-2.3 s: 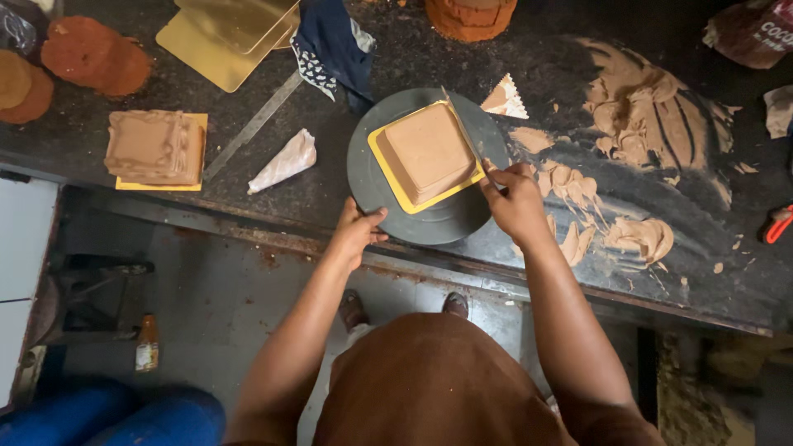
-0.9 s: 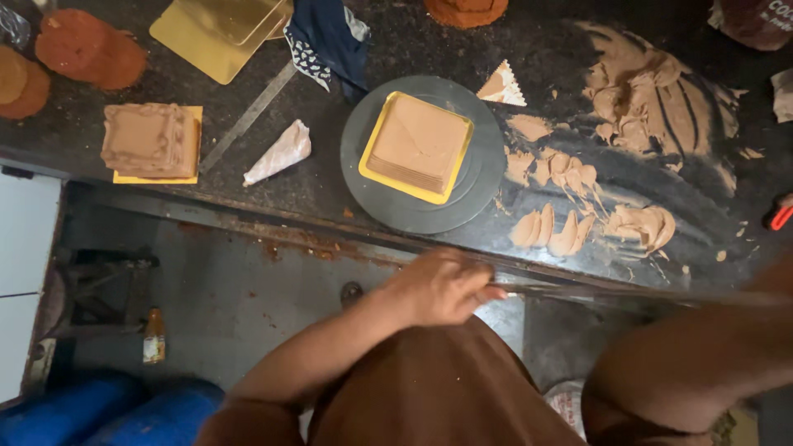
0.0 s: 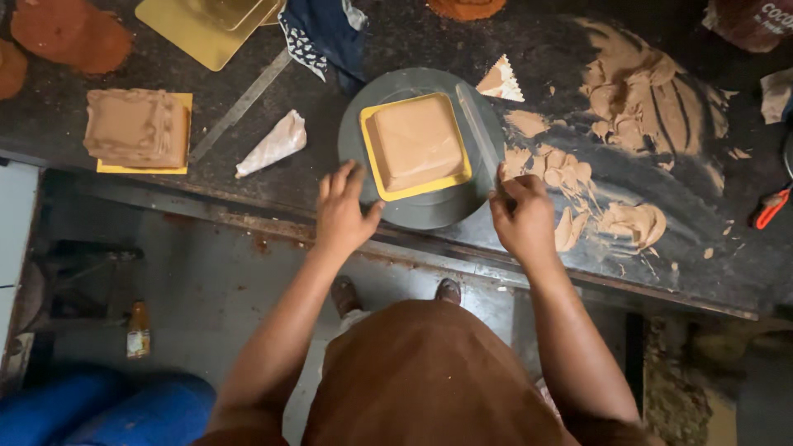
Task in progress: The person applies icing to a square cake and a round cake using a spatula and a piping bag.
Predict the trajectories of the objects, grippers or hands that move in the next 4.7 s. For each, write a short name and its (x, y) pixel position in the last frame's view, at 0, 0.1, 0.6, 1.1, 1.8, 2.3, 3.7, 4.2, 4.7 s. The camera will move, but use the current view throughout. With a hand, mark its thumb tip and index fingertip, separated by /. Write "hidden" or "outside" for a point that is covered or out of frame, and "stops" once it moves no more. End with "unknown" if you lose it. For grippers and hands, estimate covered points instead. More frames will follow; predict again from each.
metal icing spatula: (481, 139) (469, 140) (456, 144) (381, 208) (585, 302) (458, 205) hidden hidden hidden
piping bag of chocolate icing: (275, 144) (275, 144) (275, 144) (275, 144) (275, 144) (275, 144) (281, 139) (345, 244) (412, 177)
left hand: (381, 202)/(362, 165) (382, 208)/(364, 174) (391, 214)/(369, 180) (386, 220)/(369, 184) (490, 294)/(471, 293) (434, 238)/(430, 252) (294, 153)/(290, 141) (388, 295)/(399, 263) (401, 234)/(374, 155)
right hand: (493, 195)/(501, 184) (482, 192)/(487, 182) (469, 191)/(474, 183) (425, 238)/(415, 230) (647, 217)/(634, 211) (586, 246)/(615, 250) (580, 236)/(640, 230) (393, 230)/(410, 153) (460, 251)/(457, 248)

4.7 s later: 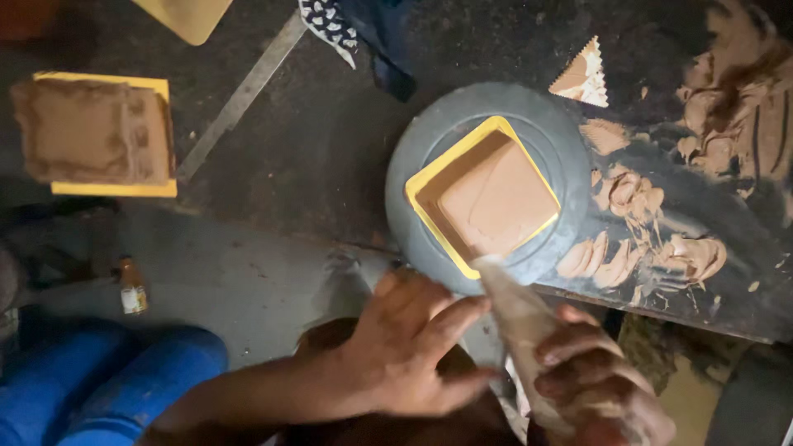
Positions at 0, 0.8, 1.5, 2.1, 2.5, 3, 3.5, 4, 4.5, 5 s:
square frosted cake on gold board: (486, 198) (486, 198) (486, 198) (486, 198) (486, 198) (502, 186) (487, 167) stops
piping bag of chocolate icing: (530, 337) (492, 285) (497, 304) (518, 324) (564, 331) (548, 315) (508, 271) (486, 239) (491, 257) (503, 287)
left hand: (494, 376)/(480, 303) (493, 386)/(503, 288) (495, 404)/(513, 309) (508, 420)/(525, 335) (497, 418)/(507, 367) (393, 239)/(383, 211) (428, 298)/(416, 239) (475, 349)/(487, 258) (482, 354)/(496, 290) (487, 375)/(504, 314)
right hand: (573, 422)/(563, 400) (549, 386)/(540, 371) (554, 399)/(546, 386) (565, 420)/(556, 406) (578, 424)/(570, 412) (590, 399)/(581, 388) (552, 363)/(549, 360) (534, 340)/(530, 336) (545, 358)/(538, 351) (555, 377)/(549, 366)

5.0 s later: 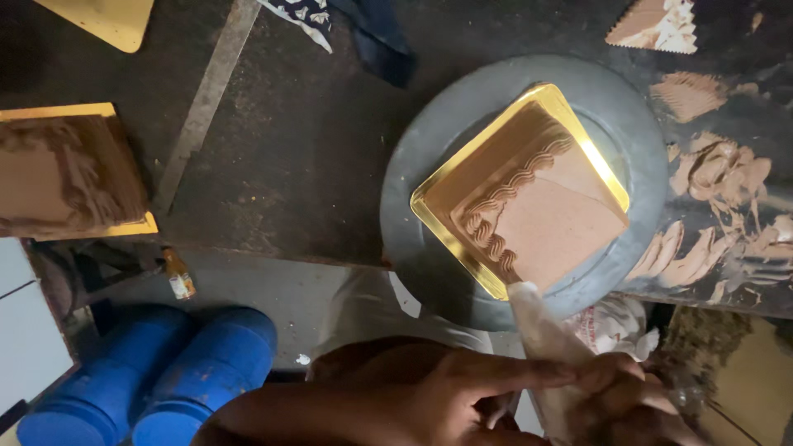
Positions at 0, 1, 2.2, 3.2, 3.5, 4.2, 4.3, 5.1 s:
square frosted cake on gold board: (527, 198) (526, 184) (567, 195) (567, 195) (567, 195) (536, 205) (542, 206) (557, 211)
grey round cake turntable: (524, 192) (517, 182) (545, 184) (545, 184) (545, 184) (516, 183) (519, 186) (531, 184)
piping bag of chocolate icing: (554, 359) (604, 348) (554, 340) (577, 361) hidden hidden hidden (545, 346)
left hand: outside/(556, 375) (386, 200)/(359, 152) (548, 442)/(559, 345) outside/(583, 372) (522, 353)/(527, 309) (394, 206)/(388, 179) (396, 206)/(394, 178) (534, 433)/(559, 343)
right hand: outside/(616, 439) outside/(665, 433) unknown

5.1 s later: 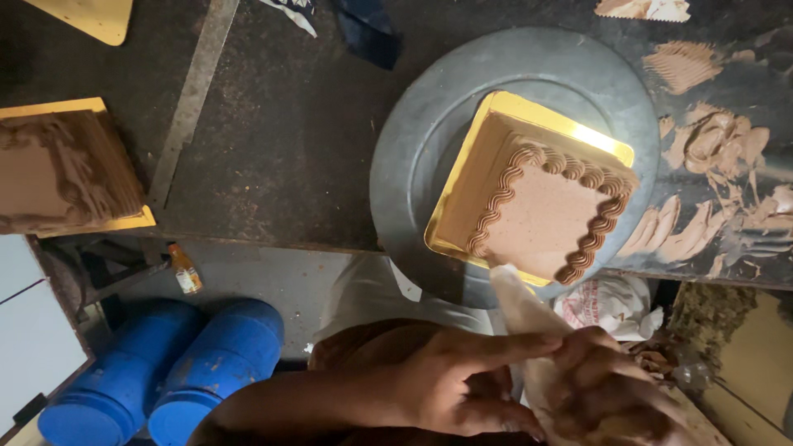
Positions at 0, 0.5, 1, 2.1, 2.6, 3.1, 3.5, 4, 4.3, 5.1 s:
square frosted cake on gold board: (538, 196) (538, 196) (538, 196) (538, 196) (538, 196) (538, 196) (538, 196) (538, 196) (477, 134) (488, 145)
grey round cake turntable: (514, 168) (514, 168) (514, 168) (514, 168) (514, 168) (514, 168) (514, 168) (514, 168) (465, 119) (481, 128)
piping bag of chocolate icing: (537, 341) (546, 348) (561, 364) (505, 375) (450, 272) (450, 262) (485, 279) (513, 285) (513, 304) (416, 279)
left hand: (524, 432)/(547, 337) (532, 444)/(558, 351) outside/(570, 377) outside/(537, 385) (442, 316)/(461, 305) (428, 325)/(451, 292) (443, 347)/(467, 293) (455, 351)/(483, 314) (387, 244)/(384, 276) (379, 347)/(399, 277)
right hand: (572, 411)/(586, 415) outside/(601, 441) outside outside/(523, 439) (455, 357)/(460, 354) (455, 346)/(451, 342) (490, 354)/(484, 352) (513, 354)/(505, 355) (506, 364)/(500, 366) (430, 355)/(431, 359)

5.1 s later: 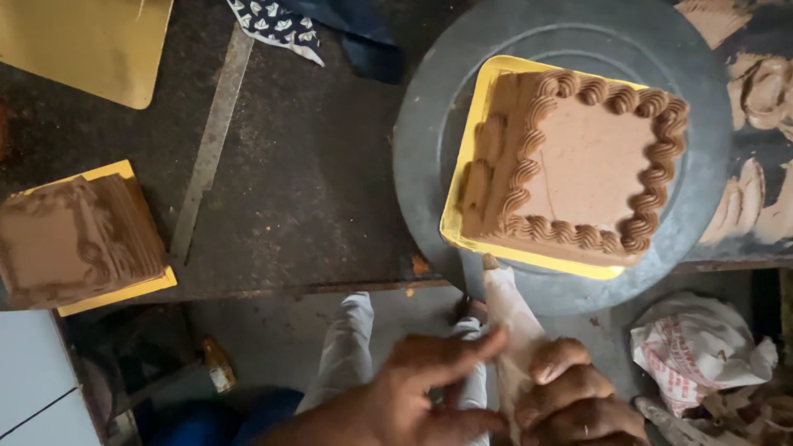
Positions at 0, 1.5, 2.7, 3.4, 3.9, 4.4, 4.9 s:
square frosted cake on gold board: (572, 167) (510, 164) (552, 168) (552, 168) (524, 157) (585, 150) (585, 150)
grey round cake turntable: (561, 151) (513, 150) (550, 168) (550, 168) (525, 168) (554, 160) (554, 160)
piping bag of chocolate icing: (515, 337) (593, 367) (526, 334) (560, 352) (588, 360) (523, 324) (543, 332)
left hand: (487, 430)/(498, 337) (475, 309)/(461, 347) (500, 429)/(504, 341) (542, 426)/(559, 367) (415, 290)/(417, 298) (412, 283)/(385, 259) (507, 429)/(512, 362)
right hand: (564, 437)/(561, 442) outside (563, 426)/(569, 420) (593, 434)/(599, 433) (616, 440)/(618, 433) (569, 433)/(573, 421) (571, 432)/(574, 420)

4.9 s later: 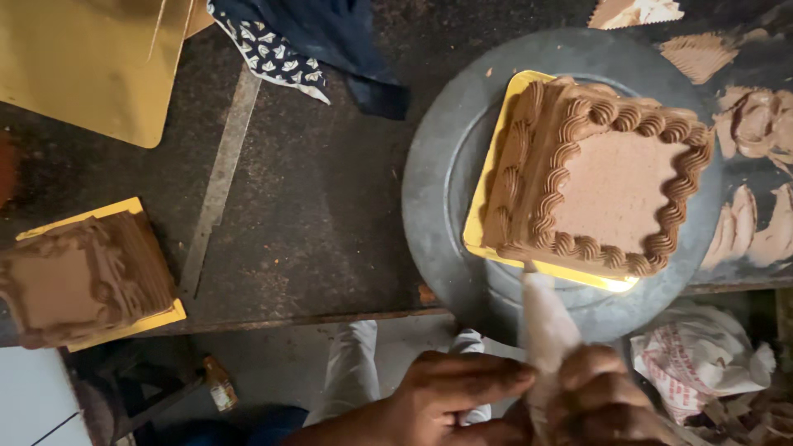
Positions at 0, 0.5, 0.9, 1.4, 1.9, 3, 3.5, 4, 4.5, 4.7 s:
square frosted cake on gold board: (592, 180) (592, 180) (592, 180) (592, 180) (592, 180) (217, 214) outside (59, 26) (165, 71) (165, 71)
grey round cake turntable: (561, 186) (561, 186) (561, 186) (561, 186) (561, 186) (561, 186) (561, 186) (561, 186) (561, 186) (611, 221)
piping bag of chocolate icing: (549, 344) (575, 351) (611, 352) (385, 269) (357, 145) (357, 145) (357, 145) (323, 137) (367, 194) (367, 194)
left hand: (516, 445)/(520, 379) (528, 432)/(556, 392) outside/(567, 408) (383, 296)/(368, 252) (452, 175)/(423, 99) (306, 218)/(273, 160) (141, 98)/(103, 87) (189, 71)/(152, 68) (429, 143)/(407, 108) (431, 131)/(405, 103)
right hand: outside/(583, 436) outside outside/(582, 440) (487, 418)/(516, 378) (680, 161)/(635, 146) (459, 81)/(388, 88) (276, 126)/(292, 82) (345, 172)/(326, 127) (613, 187)/(714, 152) (612, 227)/(759, 177)

